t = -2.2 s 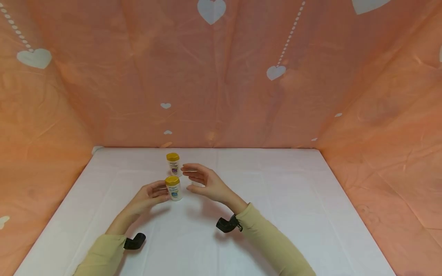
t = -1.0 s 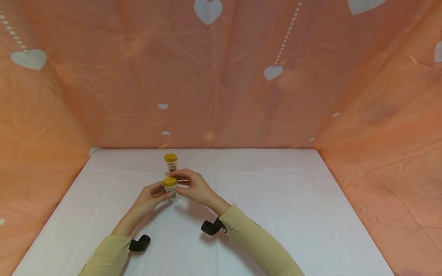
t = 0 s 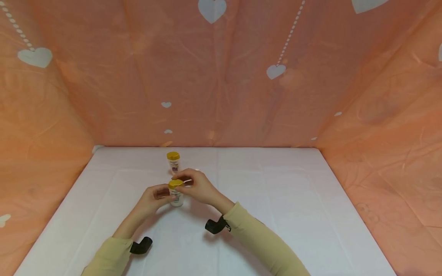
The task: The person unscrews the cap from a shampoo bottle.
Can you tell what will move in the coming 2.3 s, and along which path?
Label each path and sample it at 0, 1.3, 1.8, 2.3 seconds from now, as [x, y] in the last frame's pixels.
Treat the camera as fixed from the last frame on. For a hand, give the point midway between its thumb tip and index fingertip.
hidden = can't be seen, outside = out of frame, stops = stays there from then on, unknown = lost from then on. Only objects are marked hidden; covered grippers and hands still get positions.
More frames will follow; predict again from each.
white shampoo bottle with teal label: [176, 196] [212, 187] [216, 179] [217, 175]
yellow shampoo bottle cap: [176, 184] [215, 172] [219, 165] [220, 162]
left hand: [174, 193] [210, 185] [214, 179] [215, 174]
right hand: [171, 184] [211, 172] [218, 167] [220, 163]

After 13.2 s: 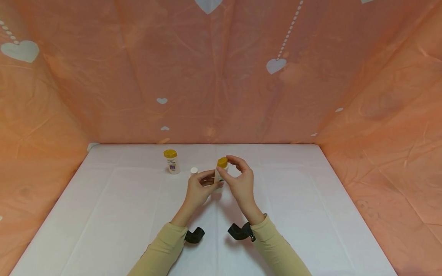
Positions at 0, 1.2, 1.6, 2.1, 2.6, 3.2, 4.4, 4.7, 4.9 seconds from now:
white shampoo bottle with teal label: [220, 176] [221, 179] [220, 180] [220, 181] [220, 181] [223, 177] [235, 167] [234, 164] [233, 163]
yellow shampoo bottle cap: [222, 163] [224, 165] [223, 164] [224, 163] [230, 159] [241, 155] [252, 163] [249, 164] [246, 164]
left hand: [218, 177] [219, 179] [218, 180] [217, 181] [217, 181] [221, 177] [233, 168] [232, 165] [231, 163]
right hand: [219, 162] [220, 164] [219, 164] [220, 163] [227, 160] [238, 156] [248, 163] [247, 164] [244, 165]

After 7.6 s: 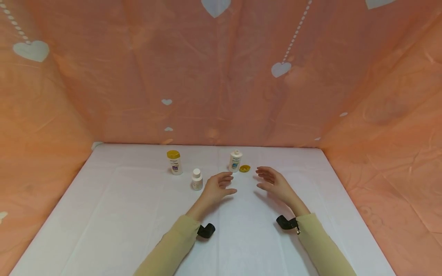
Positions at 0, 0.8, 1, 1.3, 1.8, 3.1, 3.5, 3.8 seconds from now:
left hand: [231, 182] [209, 196] [199, 194] [190, 194] [184, 186] [196, 179] stops
right hand: [255, 176] [238, 192] [233, 191] [225, 187] [212, 178] [197, 173] stops

